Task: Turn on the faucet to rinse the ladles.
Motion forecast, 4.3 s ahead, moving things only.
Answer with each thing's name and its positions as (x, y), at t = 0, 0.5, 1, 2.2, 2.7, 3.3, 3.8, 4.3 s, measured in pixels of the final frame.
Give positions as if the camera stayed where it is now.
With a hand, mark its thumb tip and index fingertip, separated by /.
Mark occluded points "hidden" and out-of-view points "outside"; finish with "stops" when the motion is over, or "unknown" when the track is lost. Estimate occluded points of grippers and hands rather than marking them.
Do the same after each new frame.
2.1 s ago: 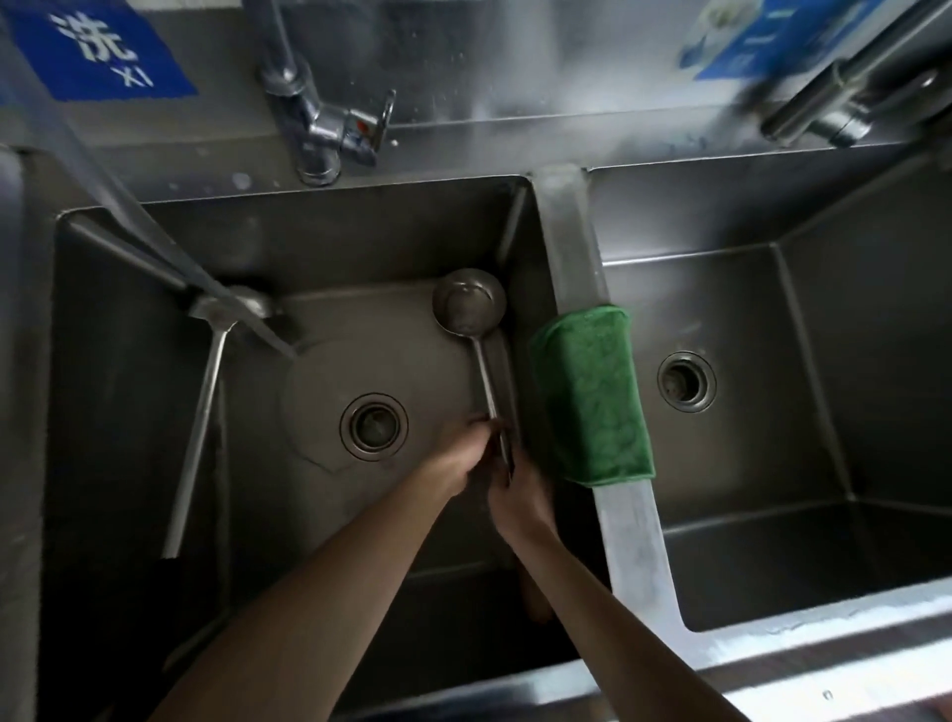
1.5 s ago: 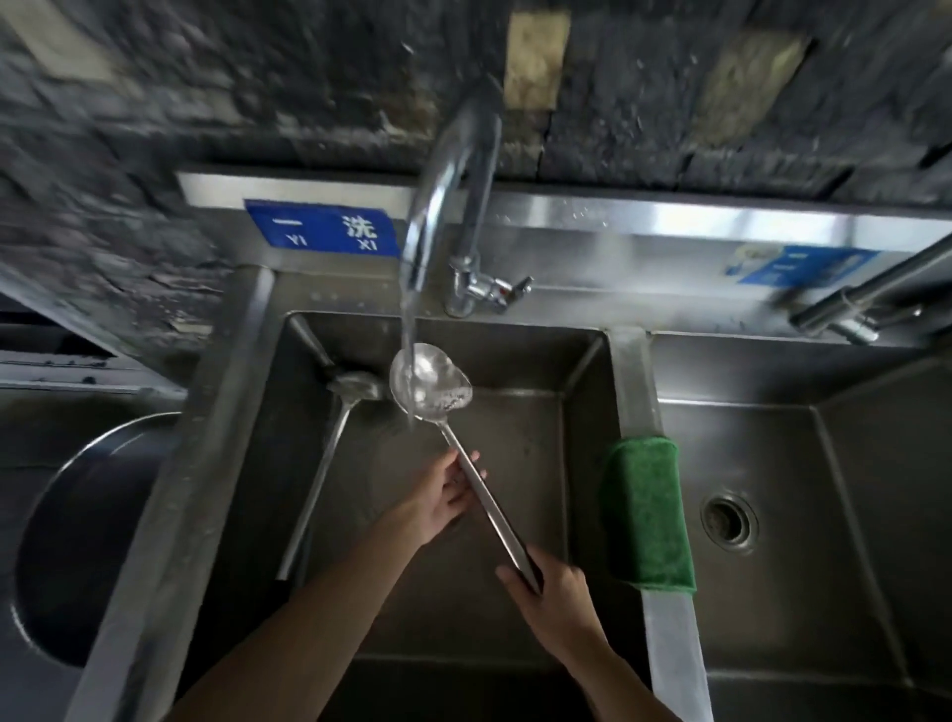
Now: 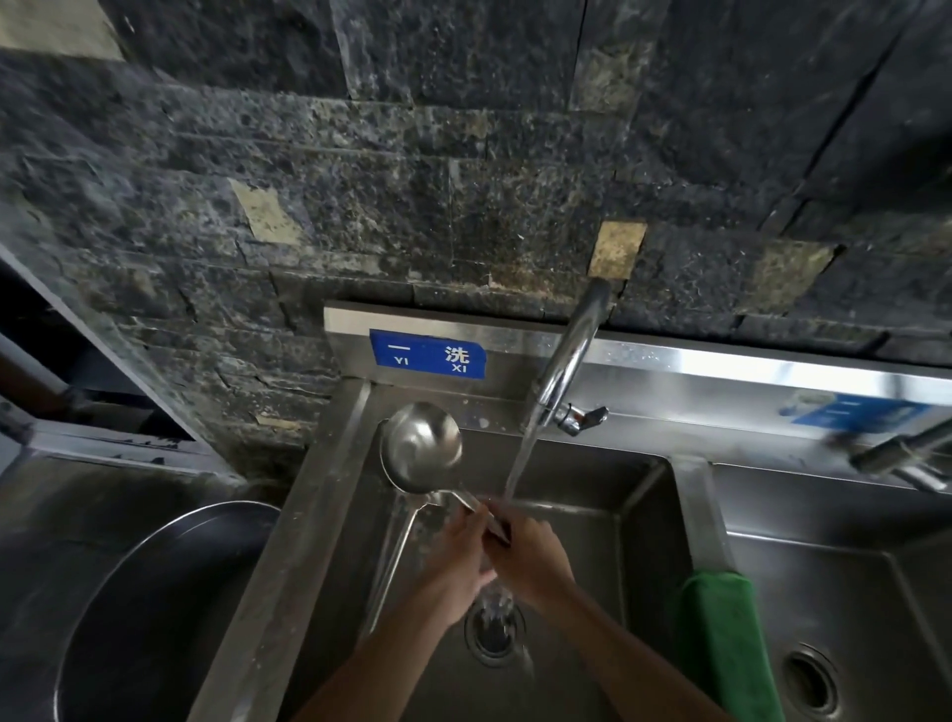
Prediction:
steel ladle with brown wooden handle: (482, 517) (544, 610) (591, 614) (563, 576) (526, 536) (490, 490) (489, 504) (615, 602)
left hand: (489, 508)/(503, 510) (477, 622)/(488, 570) (503, 592)/(507, 539) (473, 475)/(484, 487) (456, 470)/(484, 487) (417, 413)/(439, 434) (401, 418)/(428, 442) (529, 515)/(542, 544)
right hand: (482, 527)/(476, 510) (543, 609)/(550, 613) (563, 615)/(572, 603) (531, 596)/(544, 604) (485, 538)/(495, 562) (458, 499)/(472, 514) (532, 608)/(553, 626) (556, 646)/(580, 675)

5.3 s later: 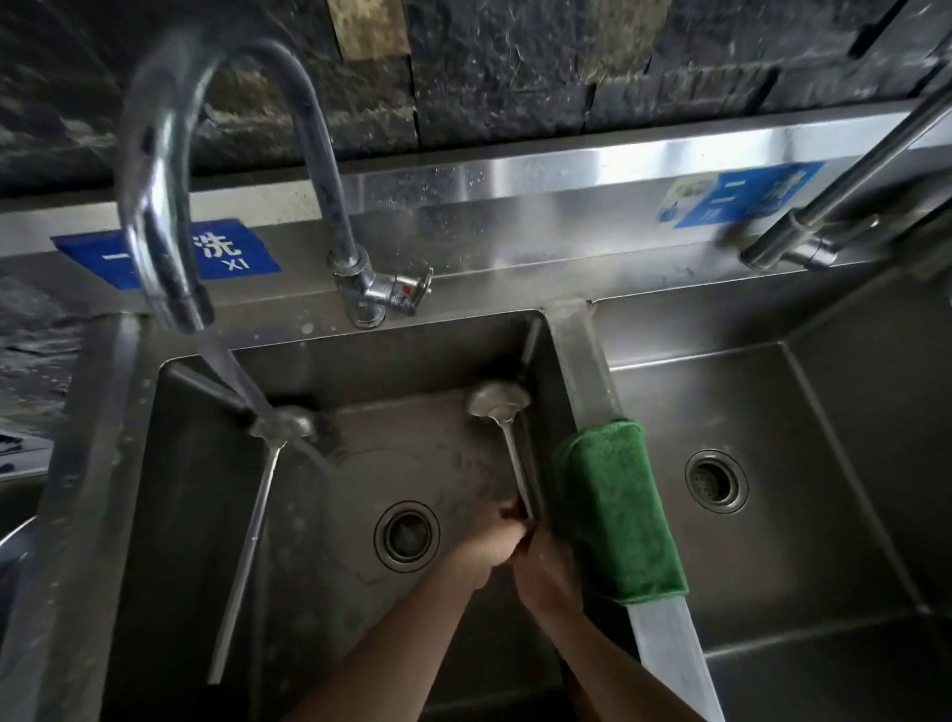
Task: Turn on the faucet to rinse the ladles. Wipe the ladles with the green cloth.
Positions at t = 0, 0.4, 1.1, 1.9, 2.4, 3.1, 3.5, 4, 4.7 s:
green cloth: (620, 511) (620, 511) (620, 511) (620, 511) (620, 511) (620, 511) (620, 511) (624, 513) (611, 491)
left hand: (530, 530)/(541, 520) (528, 520)/(525, 498) (455, 502)/(430, 464) (336, 287)/(350, 272) (328, 287)/(350, 277) (365, 342)/(357, 316) (480, 425)/(486, 432) (599, 505)/(593, 508) (589, 516)/(557, 414)
right hand: (520, 531)/(530, 531) (520, 528)/(526, 524) (498, 512)/(547, 473) (431, 298)/(429, 267) (430, 309)/(422, 266) (463, 316)/(467, 290) (675, 444)/(664, 464) (654, 505)/(645, 525) (651, 518)/(644, 469)

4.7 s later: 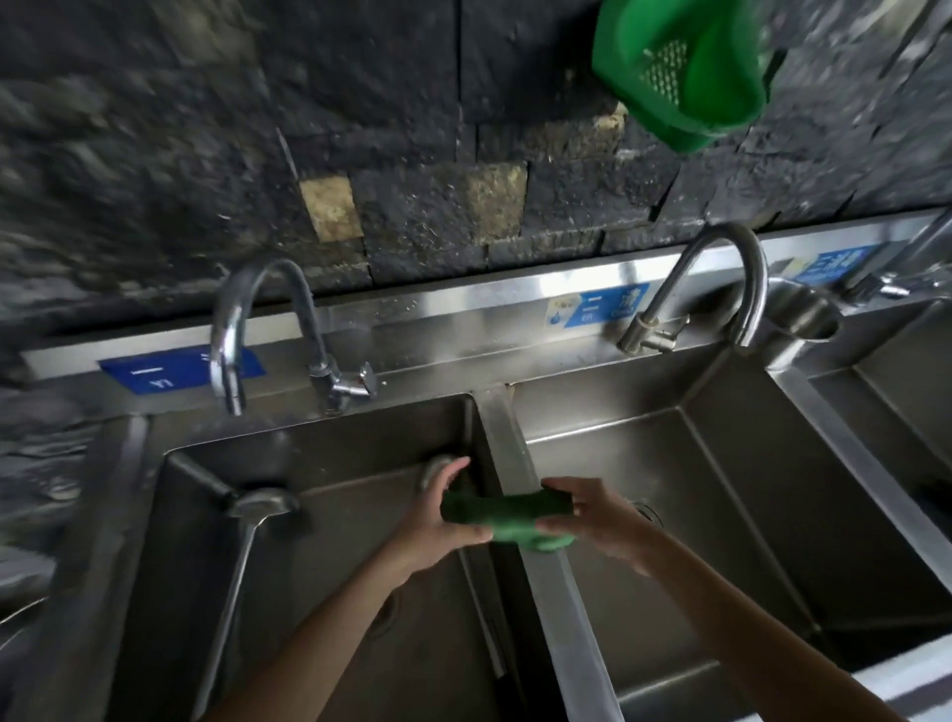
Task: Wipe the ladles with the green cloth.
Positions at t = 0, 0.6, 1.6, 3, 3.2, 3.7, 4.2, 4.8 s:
steel ladle with brown wooden handle: (476, 588) (476, 588) (476, 588) (470, 593) (457, 588) (419, 588) (339, 632) (100, 578)
green cloth: (509, 517) (401, 521) (446, 506) (482, 628) (470, 635) (417, 660) outside outside
left hand: (495, 537)/(475, 467) (381, 522)/(360, 525) (465, 500)/(469, 388) (512, 716)/(512, 716) (490, 714)/(484, 717) (435, 713)/outside outside outside
right hand: (542, 537)/(537, 502) (440, 484)/(451, 466) (428, 533)/(409, 346) (489, 639)/(480, 609) (474, 636)/(468, 604) (412, 671)/(417, 629) outside outside

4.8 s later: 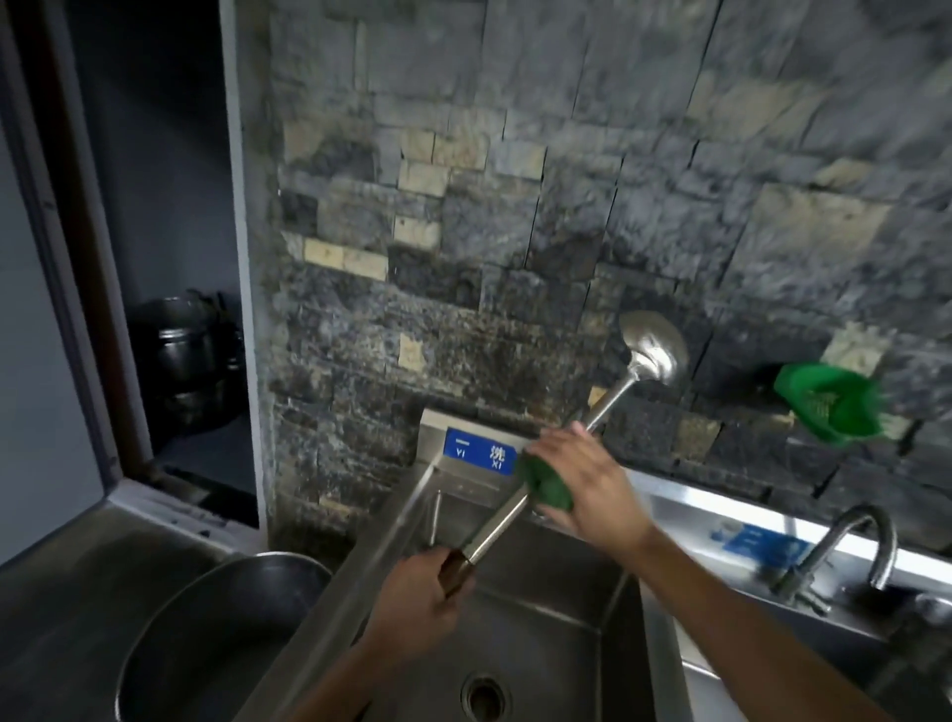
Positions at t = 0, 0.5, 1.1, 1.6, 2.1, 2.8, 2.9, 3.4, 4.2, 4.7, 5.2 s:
steel ladle with brown wooden handle: (547, 470) (573, 362) (533, 271) (590, 228) (629, 90) (635, 117) (612, 142) (547, 188) (409, 297) (388, 307) (422, 492)
green cloth: (544, 481) (507, 424) (601, 232) (676, 162) (520, 306) (601, 208) (512, 354) (511, 421) (519, 415) (545, 607) (575, 465)
left hand: (476, 581)/(453, 588) (467, 469)/(457, 469) (456, 481)/(411, 485) (455, 396)/(434, 401) (530, 350)/(516, 354) (522, 409)/(504, 389) (527, 409)/(514, 391) (577, 188)/(586, 234) (425, 240)/(423, 310) (402, 264)/(409, 330) (450, 388)/(461, 407)
right hand: (529, 500)/(530, 449) (486, 433)/(488, 384) (604, 240)/(588, 165) (686, 176)/(677, 104) (502, 296)/(478, 241) (569, 193)/(561, 197) (488, 317)/(472, 308) (485, 370)/(463, 384) (485, 408)/(483, 378) (508, 626)/(505, 589) (554, 437)/(549, 433)

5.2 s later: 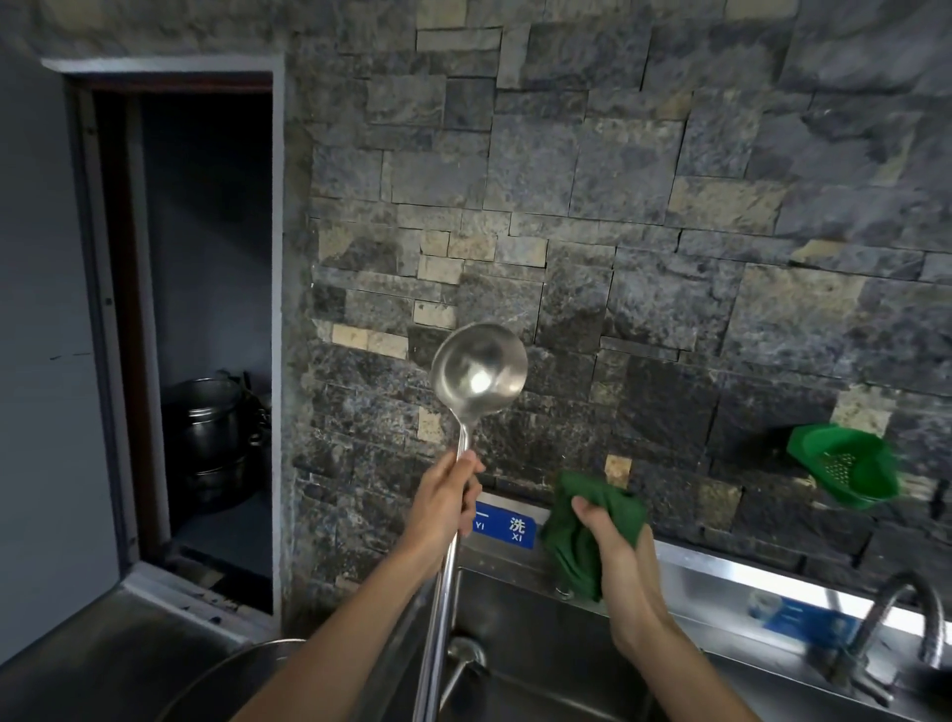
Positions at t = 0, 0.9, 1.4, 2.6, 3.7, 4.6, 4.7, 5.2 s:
steel ladle with brown wooden handle: (449, 558) (496, 558) (442, 577) (496, 549) (602, 607) outside outside outside
green cloth: (591, 529) (559, 409) (649, 453) (631, 449) (646, 664) outside outside outside
left hand: (471, 458)/(482, 476) (532, 498)/(528, 512) (475, 474)/(498, 490) (540, 527)/(541, 501) (641, 494)/(651, 497) outside outside outside
right hand: (570, 501)/(564, 498) (543, 417)/(560, 378) (636, 445)/(652, 417) (598, 430)/(600, 431) (601, 650)/(614, 623) outside outside outside

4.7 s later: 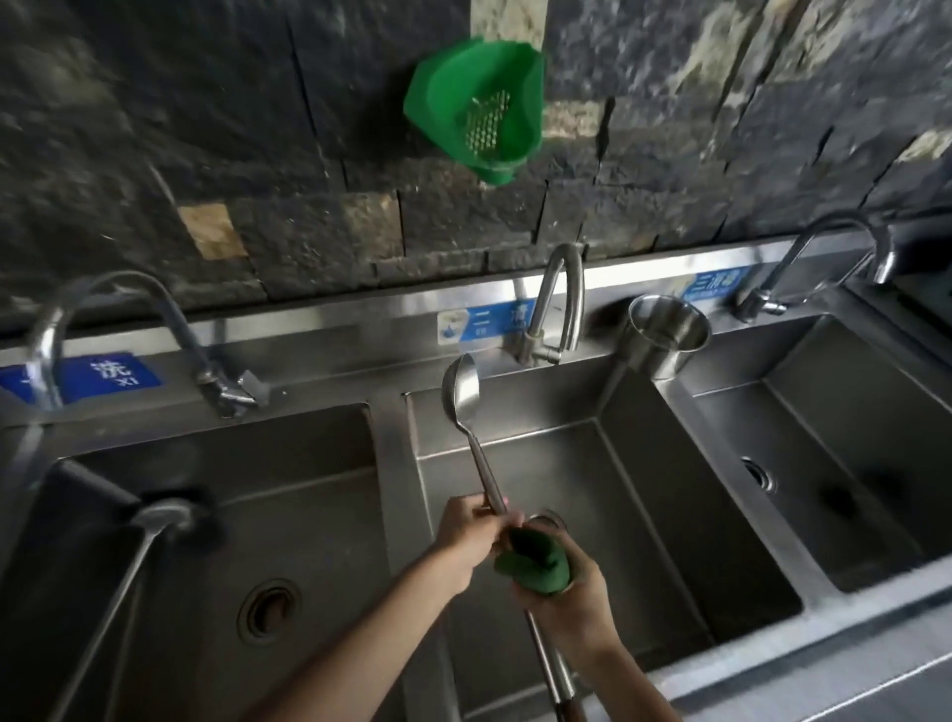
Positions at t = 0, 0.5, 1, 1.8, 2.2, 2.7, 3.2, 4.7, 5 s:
steel ladle with brown wooden handle: (509, 529) (507, 542) (491, 547) (483, 529) (446, 543) (446, 543) (446, 543) (446, 543) hidden
steel ladle with dark handle: (101, 625) (101, 625) (101, 625) (101, 625) (101, 625) (101, 625) (67, 693) outside outside
green cloth: (533, 560) (521, 555) (494, 548) (508, 528) (433, 494) (259, 554) (90, 717) outside outside
left hand: (526, 523)/(515, 512) (483, 533)/(504, 535) (477, 533)/(482, 537) (480, 512)/(487, 524) (397, 485)/(419, 497) (214, 557)/(237, 537) outside/(52, 703) outside outside
right hand: (511, 591)/(521, 534) (496, 583)/(509, 565) (478, 565)/(491, 543) (488, 539)/(497, 525) (412, 508)/(420, 494) (227, 568)/(247, 549) outside outside outside

